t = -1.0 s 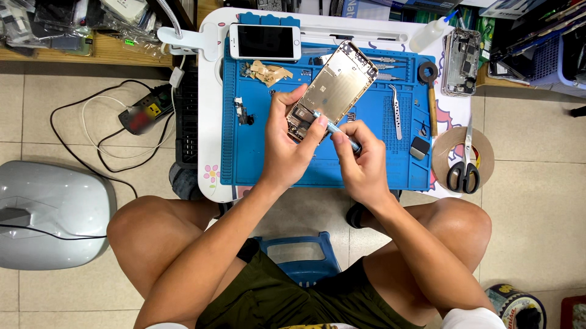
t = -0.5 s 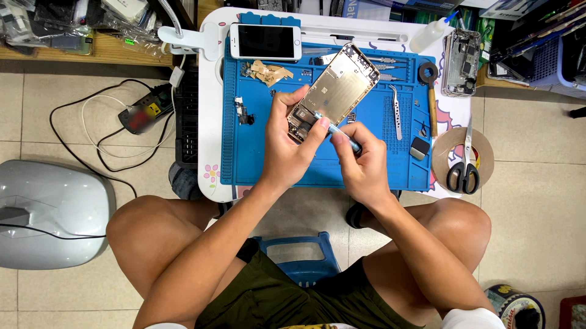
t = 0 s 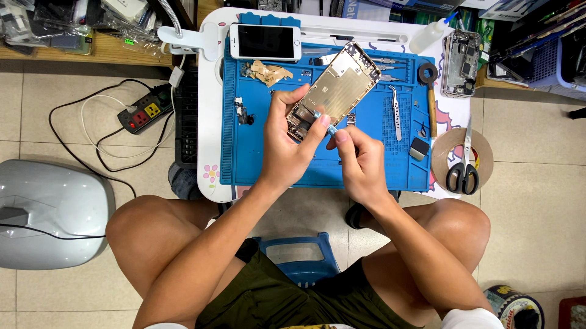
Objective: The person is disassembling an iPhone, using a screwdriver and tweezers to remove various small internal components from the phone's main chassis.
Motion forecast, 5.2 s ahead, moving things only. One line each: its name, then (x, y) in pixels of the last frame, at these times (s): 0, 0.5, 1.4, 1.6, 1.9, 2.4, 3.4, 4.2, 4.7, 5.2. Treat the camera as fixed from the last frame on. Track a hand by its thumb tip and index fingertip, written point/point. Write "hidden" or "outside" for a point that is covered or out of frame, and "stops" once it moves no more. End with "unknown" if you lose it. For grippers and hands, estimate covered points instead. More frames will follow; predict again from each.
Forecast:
gold iPhone chassis: (334, 92) (332, 90) (332, 90) (332, 90) (332, 90) (332, 91) (335, 98) (351, 130) (334, 140) (336, 146)
light blue screwdriver: (333, 131) (336, 132) (335, 131) (335, 131) (337, 131) (336, 127) (458, 108) (462, 116) (445, 111) (439, 104)
left hand: (326, 118)/(307, 90) (326, 117)/(305, 89) (326, 117)/(306, 88) (326, 117)/(305, 88) (326, 118)/(305, 88) (316, 109)/(306, 87) (312, 112)/(304, 93) (335, 120)/(333, 101) (327, 119)/(330, 99) (325, 125)/(328, 109)
right hand: (341, 129)/(327, 147) (335, 132)/(333, 139) (338, 132)/(332, 136) (339, 131)/(334, 131) (338, 133)/(337, 130) (342, 132)/(329, 139) (463, 115)/(451, 111) (455, 112)/(458, 106) (442, 107)/(434, 103) (441, 108)/(432, 101)

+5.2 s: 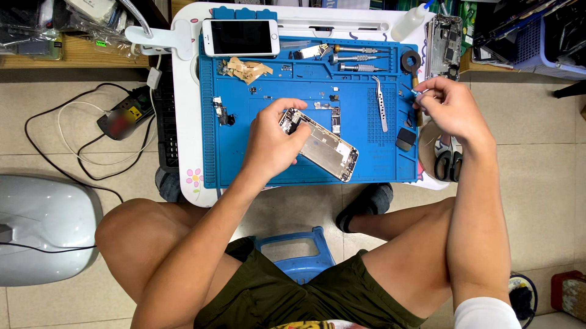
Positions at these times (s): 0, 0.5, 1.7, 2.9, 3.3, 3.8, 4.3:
gold iPhone chassis: (318, 145) (324, 148) (331, 148) (321, 151) (314, 157) (308, 158) (306, 157)
light blue screwdriver: (422, 95) (430, 92) hidden hidden hidden hidden (405, 88)
left hand: (305, 124)/(308, 107) (311, 132)/(317, 110) (321, 135)/(330, 114) (314, 138)/(322, 117) (306, 145)/(315, 123) (300, 146)/(309, 124) (299, 146)/(307, 123)
right hand: (424, 99)/(415, 92) (416, 89)/(412, 86) (405, 93)/(405, 85) (393, 119)/(402, 111) (400, 96)/(406, 94) (395, 97)/(400, 90) (404, 93)/(402, 88)

